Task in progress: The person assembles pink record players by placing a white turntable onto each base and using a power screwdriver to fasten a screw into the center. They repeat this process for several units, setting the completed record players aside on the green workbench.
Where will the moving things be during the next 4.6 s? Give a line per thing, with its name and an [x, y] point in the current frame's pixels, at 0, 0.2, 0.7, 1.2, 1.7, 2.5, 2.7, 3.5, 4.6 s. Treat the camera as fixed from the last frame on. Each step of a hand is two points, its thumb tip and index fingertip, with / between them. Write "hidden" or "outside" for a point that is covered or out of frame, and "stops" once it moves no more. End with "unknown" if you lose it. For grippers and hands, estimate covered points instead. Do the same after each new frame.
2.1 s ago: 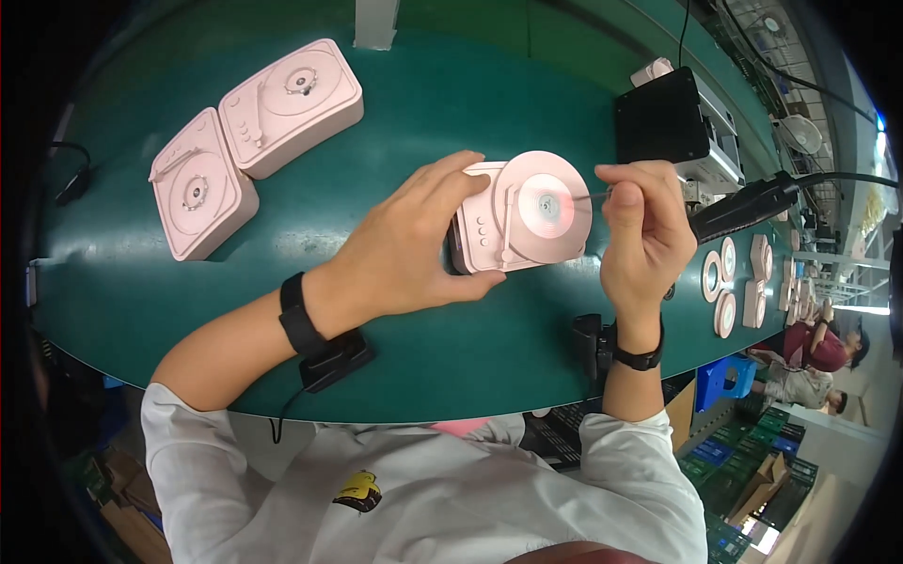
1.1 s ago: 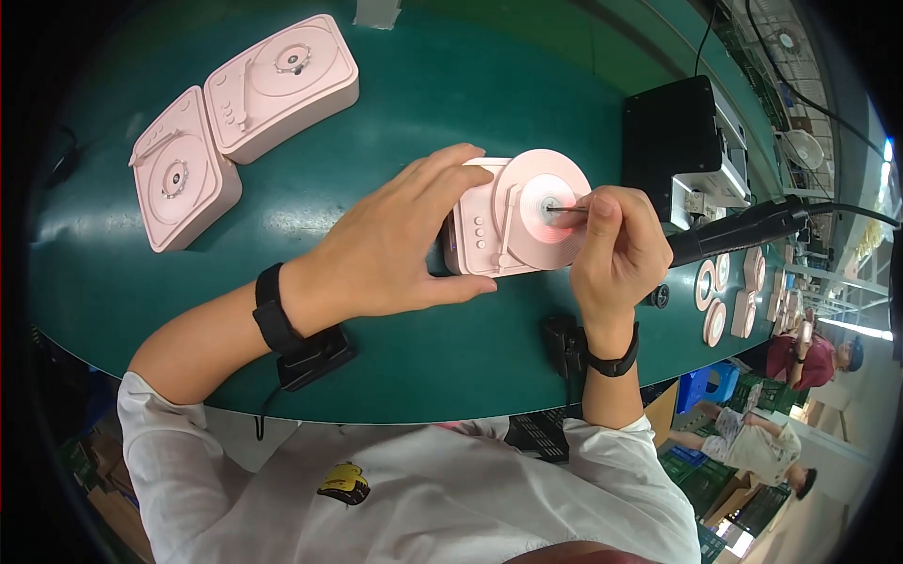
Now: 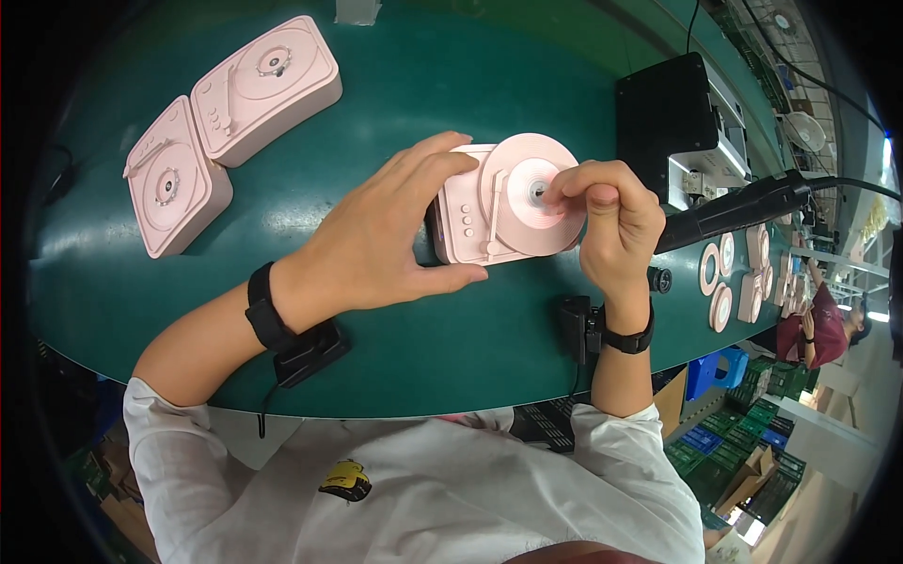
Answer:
thin metal tool: [546, 193] [553, 191] hidden hidden hidden hidden hidden hidden [567, 202]
pink record player with turntable: [508, 200] [512, 198] [664, 33] stops
pink record player with turntable: [751, 299] [751, 299] [751, 299] [751, 299] [745, 300] [769, 325] [661, 311] [533, 209] hidden
left hand: [465, 269]/[473, 164] [469, 267]/[475, 160] [414, 138]/[389, 63] [392, 177]/[402, 118] [381, 175]/[405, 118] [398, 172]/[405, 112] [426, 170]/[430, 106] [476, 261]/[501, 165] unknown
right hand: [593, 179]/[568, 189] [623, 188]/[589, 179] [679, 231]/[652, 208] [759, 310]/[743, 313] [755, 315]/[744, 316] [775, 355]/[772, 353] [695, 316]/[692, 317] [652, 193]/[636, 157] [614, 182]/[587, 187]

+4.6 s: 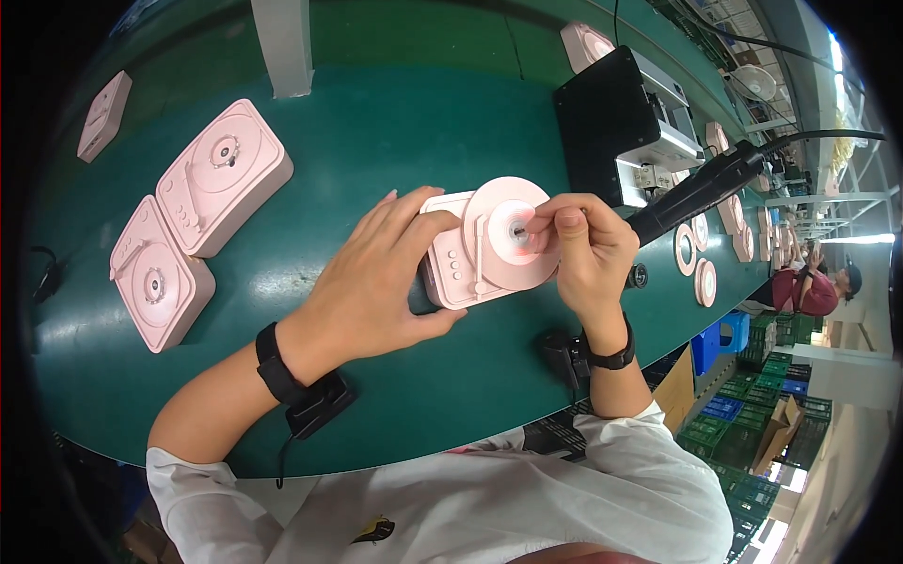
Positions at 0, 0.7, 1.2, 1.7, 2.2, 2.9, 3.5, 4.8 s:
thin metal tool: [523, 231] [522, 230] [524, 239] [547, 236] [546, 234] [579, 223] [574, 232] hidden
pink record player with turntable: hidden [490, 247] [491, 249] [493, 247] [491, 248] [506, 245] [508, 246] [551, 30]
right hand: [562, 202]/[540, 211] [554, 208]/[529, 214] [555, 220]/[530, 222] [545, 220]/[537, 224] [549, 221]/[535, 225] [597, 214]/[573, 201] [588, 217]/[569, 202] [723, 216]/[721, 203]

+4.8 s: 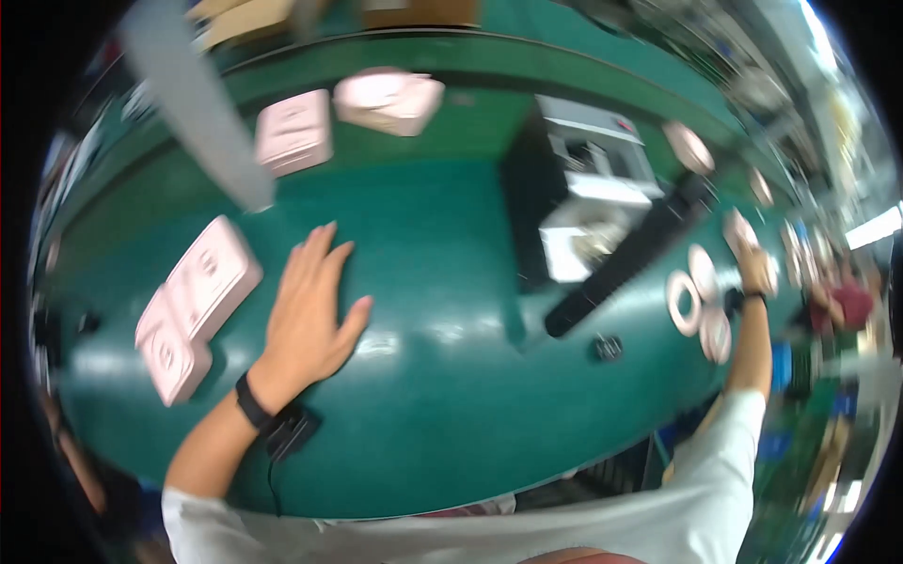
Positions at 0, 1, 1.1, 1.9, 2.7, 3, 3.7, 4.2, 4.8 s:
thin metal tool: hidden hidden hidden [502, 275] [461, 299] stops
pink record player with turntable: [739, 231] [662, 392] [635, 403] [423, 343] [403, 319] stops
pink record player base without turntable: [293, 131] [307, 197] [309, 198] [311, 215] stops
left hand: [357, 300]/[343, 244] [326, 231]/[270, 176] [319, 234]/[264, 182] [444, 384]/[403, 289] [410, 361]/[415, 266] stops
right hand: [740, 246]/[737, 232] [720, 388]/[720, 393] [691, 404]/[693, 405] [487, 279]/[473, 280] [464, 283]/[465, 289] [463, 283]/[464, 289] [460, 274]/[466, 292] [458, 276]/[469, 292] [462, 281]/[468, 295]

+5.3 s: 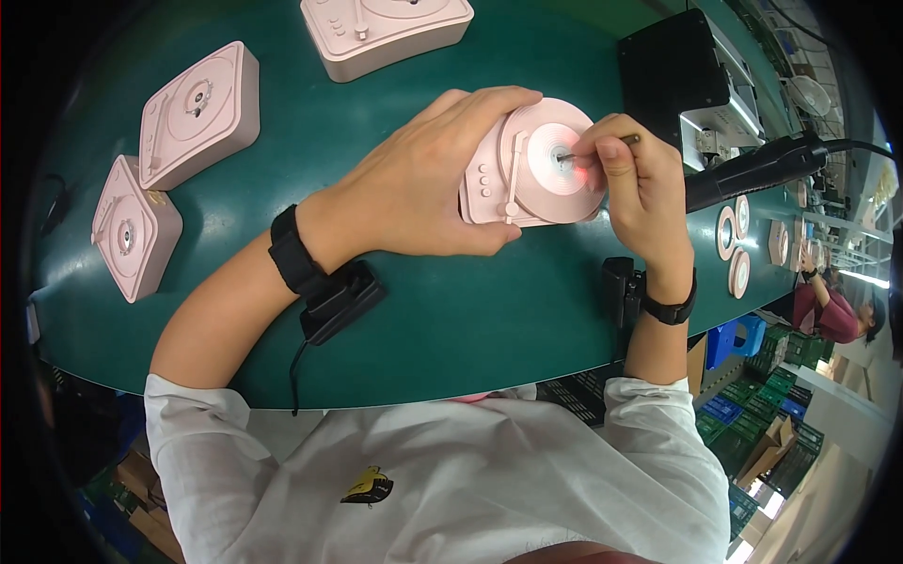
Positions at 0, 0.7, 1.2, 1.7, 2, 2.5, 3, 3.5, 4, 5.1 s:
thin metal tool: [595, 149] hidden hidden hidden hidden hidden hidden hidden [554, 255] [575, 159]
pink record player with turntable: [532, 164] [540, 164] [624, 196] [663, 16] [663, 16] [663, 16] [663, 16] [663, 16] [663, 16] hidden
pink record player with turntable: [779, 243] [779, 243] [779, 243] [779, 243] [779, 243] [778, 241] [769, 253] [785, 304] [577, 201] [550, 159]
left hand: [499, 218]/[538, 104] [493, 227]/[533, 100] [498, 220]/[519, 77] [520, 65]/[544, 5] [550, 108]/[551, 54] [565, 105]/[554, 57] [575, 111]/[559, 68] [526, 92]/[515, 45] [477, 100]/[448, 65] [517, 226]/[549, 111]
right hand: [602, 131]/[583, 150] [623, 125]/[617, 141] [576, 134]/[586, 142] [773, 263]/[764, 266] [764, 264]/[759, 264] [777, 233]/[780, 231] [768, 236]/[764, 248] [752, 329]/[769, 313] [524, 262]/[554, 225] [576, 138]/[569, 153]

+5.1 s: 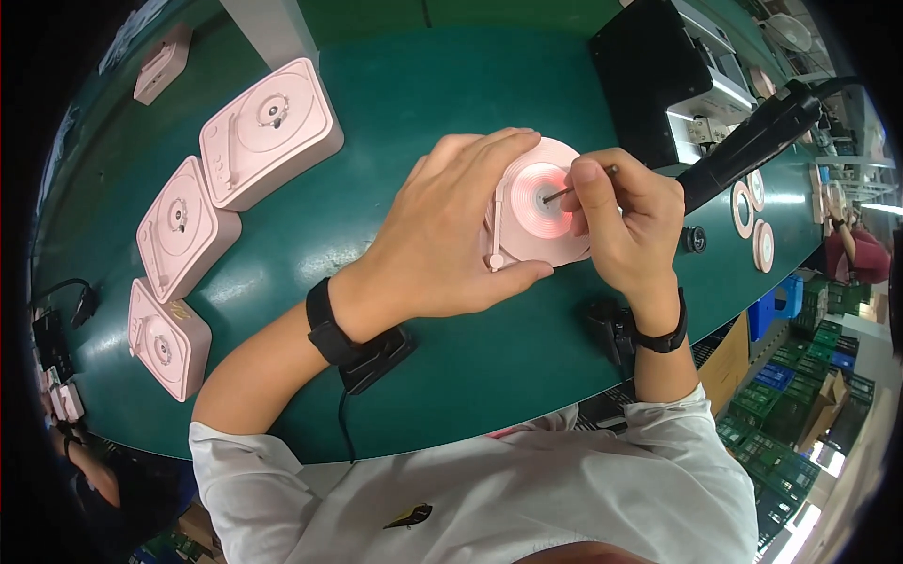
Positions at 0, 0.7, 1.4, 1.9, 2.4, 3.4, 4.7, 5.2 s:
thin metal tool: [574, 186] [576, 187] [578, 193] [578, 183] [624, 182] [763, 249] [605, 186] hidden
pink record player with turntable: [538, 206] [459, 242] [482, 298] [486, 304] [576, 250] [534, 124] [653, 254] [556, 19]
left hand: [526, 264]/[536, 137] [526, 262]/[538, 145] [527, 264]/[541, 148] [526, 263]/[540, 147] [519, 266]/[542, 146] [506, 284]/[469, 16] [482, 274]/[470, 105] [410, 56]/outside
right hand: [571, 163]/[568, 178] [572, 169]/[573, 190] [577, 179]/[575, 196] [576, 172]/[566, 190] [639, 159]/[609, 176] [754, 243]/[699, 229] [581, 183]/[594, 200] [770, 189]/[732, 180]

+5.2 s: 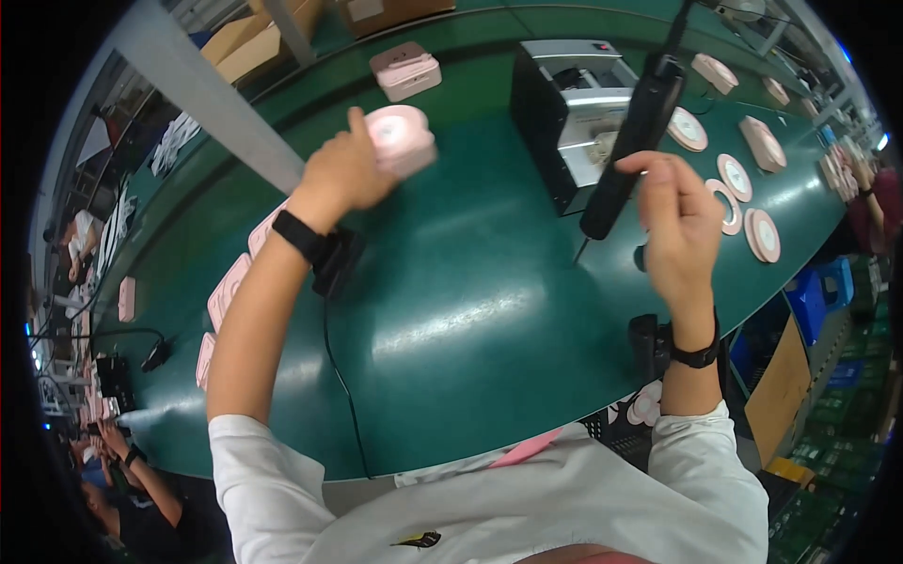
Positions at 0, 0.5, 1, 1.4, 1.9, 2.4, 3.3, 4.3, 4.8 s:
pink record player with turntable: [398, 141] [375, 95] [375, 95] [375, 95] [375, 95] [375, 95] [375, 95] [375, 95] hidden
pink record player with turntable: [762, 144] [762, 144] [762, 144] [764, 142] [579, 366] [477, 283] hidden [473, 285] [476, 283]
pink record player base without turntable: [405, 70] [430, 59] [455, 44] [421, 198] [299, 323] stops
left hand: [382, 173]/[354, 113] [445, 88]/[417, 60] [479, 64]/[449, 39] [413, 253]/[393, 197] [415, 353]/[368, 262] [487, 335]/[443, 255] unknown
right hand: [646, 163]/[621, 177] [742, 186]/[730, 198] [771, 148]/[766, 167] [785, 142]/[783, 157] [702, 275]/[692, 262] [526, 185]/[516, 216] [475, 244]/[491, 266] [480, 236]/[498, 255] [486, 247]/[512, 255]

